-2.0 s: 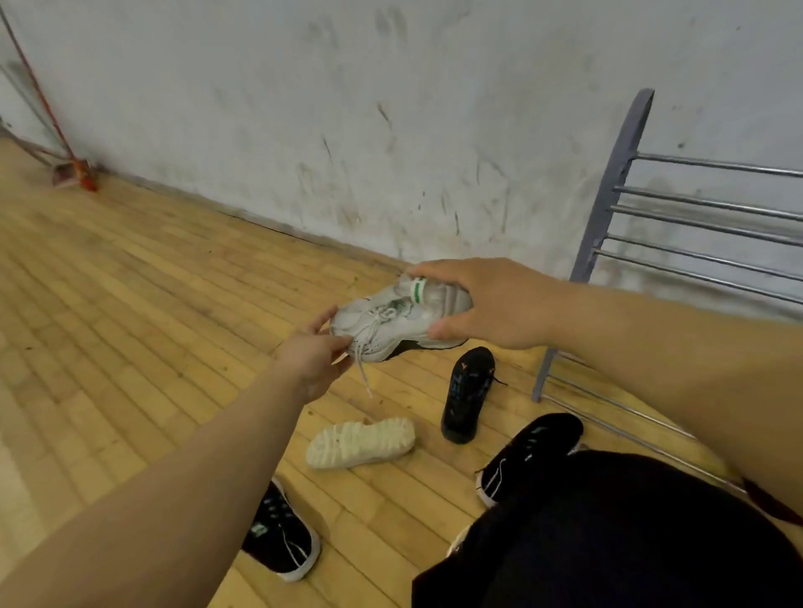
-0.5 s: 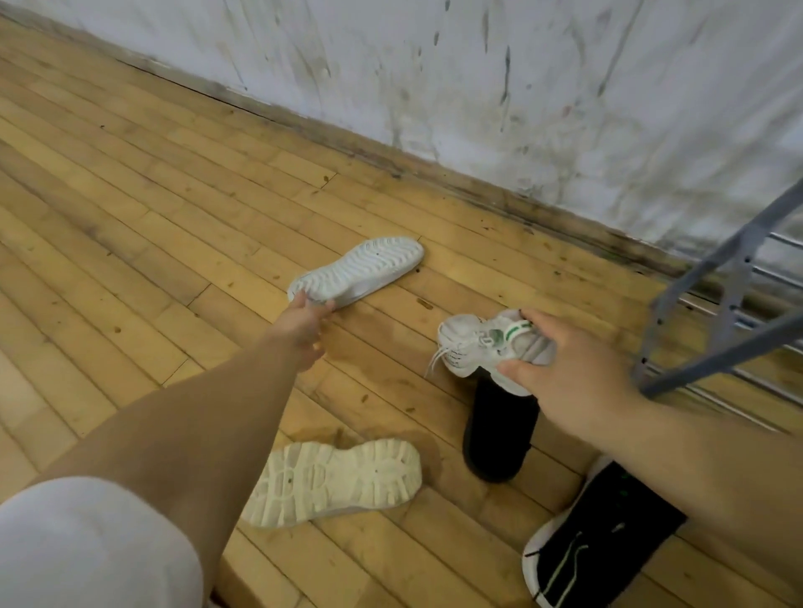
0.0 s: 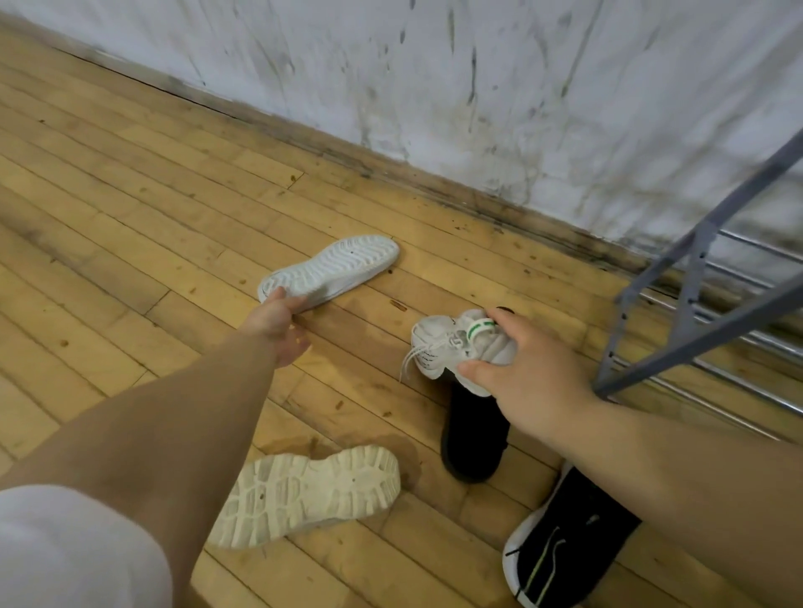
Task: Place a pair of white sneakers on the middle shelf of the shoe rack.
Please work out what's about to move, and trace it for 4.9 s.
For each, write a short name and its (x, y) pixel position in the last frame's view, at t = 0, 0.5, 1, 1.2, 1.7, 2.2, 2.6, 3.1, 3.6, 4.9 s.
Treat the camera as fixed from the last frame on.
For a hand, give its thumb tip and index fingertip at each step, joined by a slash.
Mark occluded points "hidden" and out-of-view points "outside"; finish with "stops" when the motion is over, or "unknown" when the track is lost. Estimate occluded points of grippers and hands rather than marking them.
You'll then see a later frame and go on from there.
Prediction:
white sneaker with green heel stripe: (462, 349) (462, 348) (462, 368) (470, 372) (460, 374) (462, 374) (293, 479) outside outside hidden
white sneaker with black heel label: (330, 272) (329, 270) (393, 365) (397, 350) (348, 380) (342, 399) (342, 399) (342, 399) (342, 399) hidden
left hand: (310, 301)/(285, 287) (308, 342)/(316, 296) (370, 418)/(339, 359) (444, 428)/(419, 358) (359, 433)/(350, 386) (359, 428)/(331, 386) (203, 605)/(148, 549) outside outside unknown
right hand: (458, 360)/(485, 304) (457, 359)/(490, 301) (453, 395)/(488, 328) (464, 400)/(496, 333) (454, 422)/(479, 345) (467, 408)/(475, 338) (320, 560)/(294, 365) outside outside unknown

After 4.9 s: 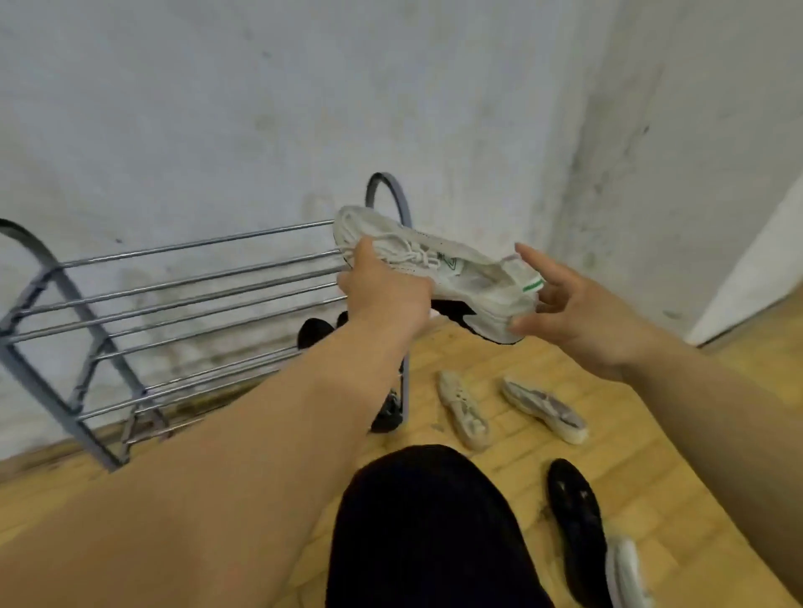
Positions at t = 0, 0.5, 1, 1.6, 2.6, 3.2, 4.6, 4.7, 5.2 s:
white sneaker with green heel stripe: (437, 273) (579, 415) (625, 477) (597, 456) (171, 305) (172, 327) (282, 364) (290, 352) (290, 340)
white sneaker with green heel stripe: (626, 574) (626, 574) (626, 574) (675, 591) (251, 244) (233, 259) (341, 313) (338, 312) (336, 319)
left hand: (438, 276)/(370, 230) (558, 406)/(560, 342) (613, 457)/(627, 398) (592, 444)/(594, 376) (114, 302)/(61, 242) (120, 320)/(86, 271) (251, 349)/(241, 314) (260, 339)/(250, 306) (287, 316)/(275, 309)
right hand: (511, 332)/(509, 250) (650, 538)/(674, 481) outside outside (252, 298)/(284, 213) (234, 297)/(259, 232) (338, 327)/(350, 291) (334, 326)/(347, 291) (329, 336)/(351, 301)

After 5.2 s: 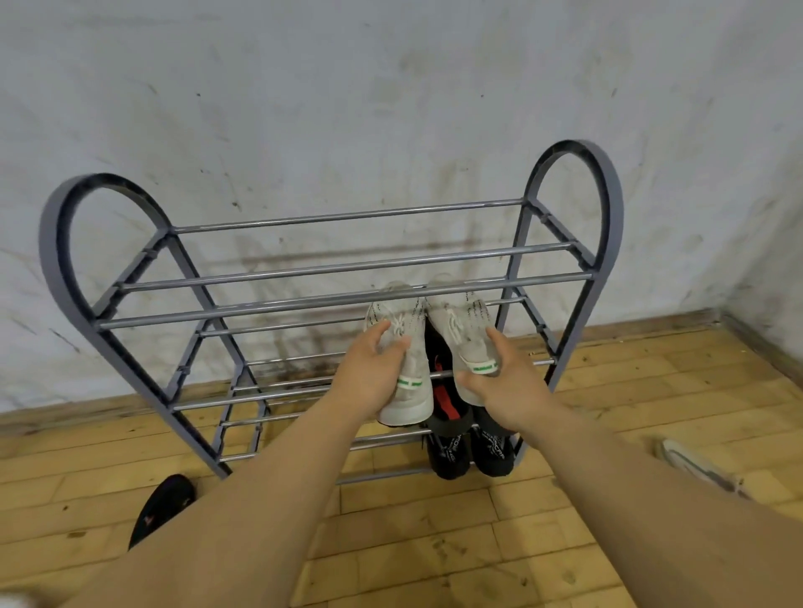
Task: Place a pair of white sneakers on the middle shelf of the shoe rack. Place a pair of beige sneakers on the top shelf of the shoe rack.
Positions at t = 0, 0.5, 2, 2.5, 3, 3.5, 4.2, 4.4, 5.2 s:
white sneaker with green heel stripe: (401, 357) (401, 350) (455, 320) (459, 317) (457, 326) stops
white sneaker with green heel stripe: (464, 342) (468, 341) (510, 315) (510, 313) (513, 325) stops
beige sneaker with lime accent: (618, 496) (618, 496) (618, 496) (618, 496) (618, 496) (613, 465) (784, 600) outside outside
left hand: (406, 334)/(390, 316) (421, 425)/(405, 356) (484, 372)/(455, 324) (486, 369)/(454, 319) (565, 438)/(532, 372) (608, 497)/(586, 443) (734, 590)/(765, 533) outside outside
right hand: (457, 370)/(489, 322) (466, 390)/(493, 331) (522, 359)/(529, 331) (527, 367)/(526, 338) (610, 447)/(639, 409) (611, 506)/(649, 468) outside outside outside

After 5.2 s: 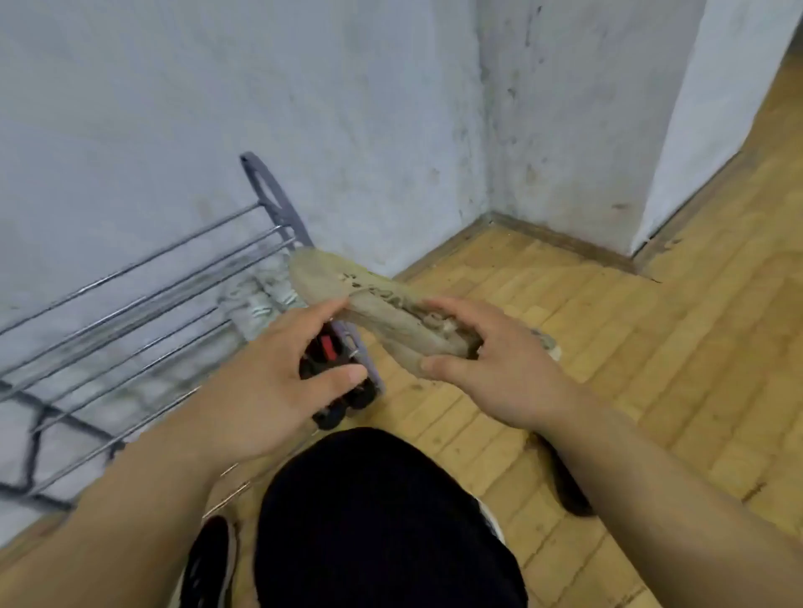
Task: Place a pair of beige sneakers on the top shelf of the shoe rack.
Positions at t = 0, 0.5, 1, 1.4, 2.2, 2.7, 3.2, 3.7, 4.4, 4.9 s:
beige sneaker with lime accent and black logo: hidden hidden outside outside outside outside (98, 281) (147, 264) (164, 254) (190, 241)
beige sneaker with lime accent: (383, 310) outside outside outside outside outside (166, 215) (205, 230) (221, 230) (237, 221)
left hand: (368, 361)/(351, 285) outside outside outside outside outside (90, 289)/(49, 274) (142, 252)/(135, 251) (204, 267)/(152, 249) (211, 261)/(175, 232)
right hand: (417, 361)/(418, 298) outside outside outside outside outside (186, 264)/(180, 201) (216, 252)/(202, 222) (224, 255)/(227, 212) (242, 246)/(241, 219)

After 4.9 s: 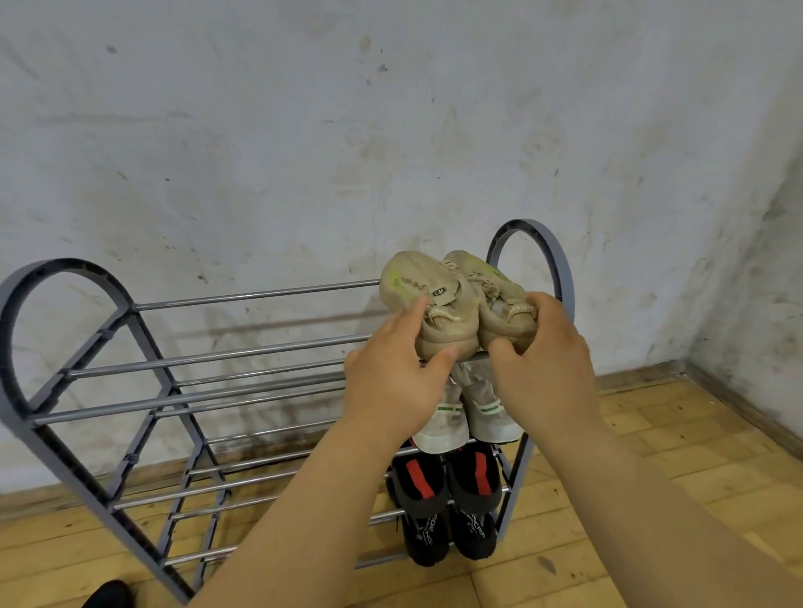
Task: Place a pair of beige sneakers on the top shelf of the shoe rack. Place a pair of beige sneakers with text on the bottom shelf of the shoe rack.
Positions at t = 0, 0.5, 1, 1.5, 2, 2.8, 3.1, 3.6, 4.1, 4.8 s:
beige sneaker with text label: hidden hidden outside (732, 574) (722, 576) outside outside outside outside outside
left hand: (453, 342)/(422, 287) (455, 347)/(420, 291) (680, 547)/(647, 452) (675, 598)/(655, 527) outside/(669, 569) outside outside outside outside outside
right hand: (502, 342)/(510, 305) (508, 356)/(530, 314) (731, 557)/(745, 509) outside/(799, 607) outside/(769, 597) outside outside outside outside outside

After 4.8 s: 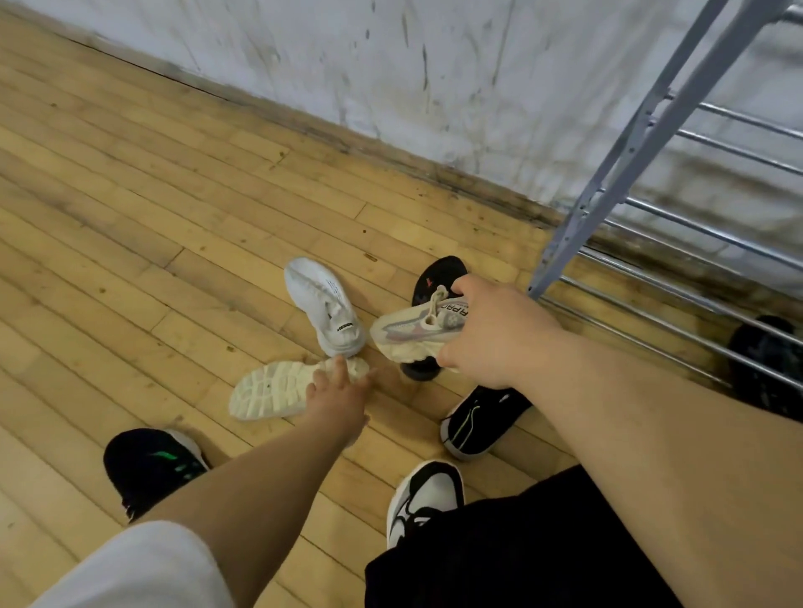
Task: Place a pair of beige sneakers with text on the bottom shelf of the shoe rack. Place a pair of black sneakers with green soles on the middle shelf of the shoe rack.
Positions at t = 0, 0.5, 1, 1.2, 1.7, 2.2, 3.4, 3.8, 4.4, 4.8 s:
beige sneaker with text label: (420, 328) (419, 335) (382, 354) (375, 313) outside (722, 447) (643, 331) (631, 312) stops
beige sneaker with text label: (295, 387) (297, 382) (235, 493) (249, 412) (655, 256) (580, 391) (592, 295) (583, 288) stops
black sneaker with green accents and white sole: (484, 419) (484, 419) (484, 419) (484, 419) (484, 419) (484, 419) (484, 419) (484, 419) (504, 402) (473, 385)
left hand: (363, 412)/(372, 365) (321, 400)/(309, 368) (250, 498)/(227, 469) (250, 464)/(230, 410) (677, 382)/(661, 191) (580, 449)/(565, 376) (583, 352)/(572, 305) (556, 330)/(564, 304) (510, 397)/(505, 365) (473, 388)/(477, 360)
right hand: (447, 347)/(456, 288) (440, 354)/(456, 288) (406, 372)/(418, 282) (402, 352)/(418, 241) outside (712, 471)/(744, 439) (614, 367)/(647, 341) (605, 335)/(633, 313) (527, 402)/(532, 386) (497, 396)/(496, 367)

